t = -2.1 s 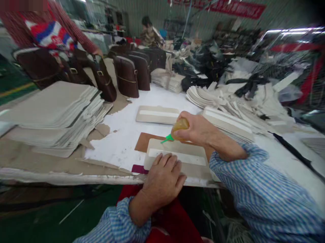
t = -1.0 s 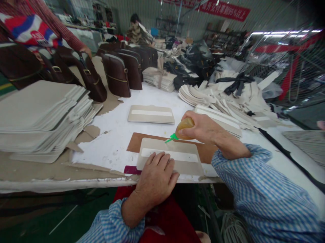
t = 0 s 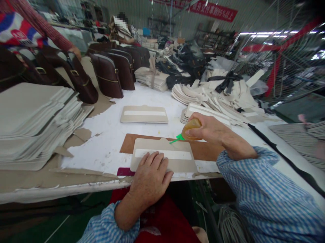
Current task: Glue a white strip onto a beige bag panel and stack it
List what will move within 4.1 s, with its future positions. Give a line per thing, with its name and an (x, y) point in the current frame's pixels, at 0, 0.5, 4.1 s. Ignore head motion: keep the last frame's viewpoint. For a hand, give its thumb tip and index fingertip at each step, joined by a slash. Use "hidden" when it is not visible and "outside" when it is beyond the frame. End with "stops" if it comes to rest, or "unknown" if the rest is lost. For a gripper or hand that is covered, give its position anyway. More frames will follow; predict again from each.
glue bottle with green nozzle: (191, 128) (212, 132) (246, 139)
left hand: (171, 171)/(168, 161) (169, 171)/(168, 160) (161, 169)/(163, 158)
right hand: (186, 134)/(191, 129) (206, 135)/(210, 132) (238, 141)/(244, 138)

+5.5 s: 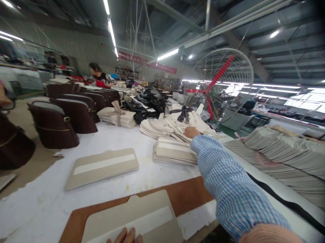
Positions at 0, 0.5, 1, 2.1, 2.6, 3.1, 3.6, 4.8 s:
white strip: hidden hidden (179, 151) (139, 210) (139, 207) (138, 208) (137, 207) (134, 206)

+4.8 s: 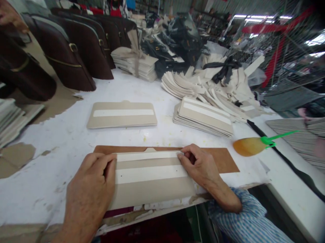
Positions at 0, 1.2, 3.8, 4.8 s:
beige bag panel: (150, 178) (150, 178) (206, 112) (212, 118)
white strip: (148, 156) (153, 158) (207, 103) (213, 111)
beige bag panel: (123, 114) (123, 114) (123, 114) (115, 115)
left hand: (111, 159)/(114, 157) (117, 169)/(120, 157) (111, 183)/(99, 161) (111, 187)/(110, 169)
right hand: (181, 154)/(182, 156) (198, 150)/(191, 149) (226, 97)/(227, 97) (140, 124)/(140, 123)

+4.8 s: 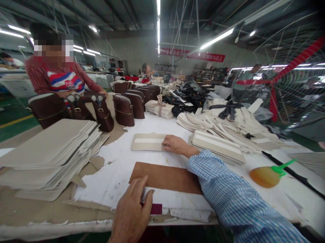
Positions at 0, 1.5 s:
beige bag panel: (151, 141) (167, 166)
right hand: (164, 148)/(163, 148) (189, 168)/(180, 167)

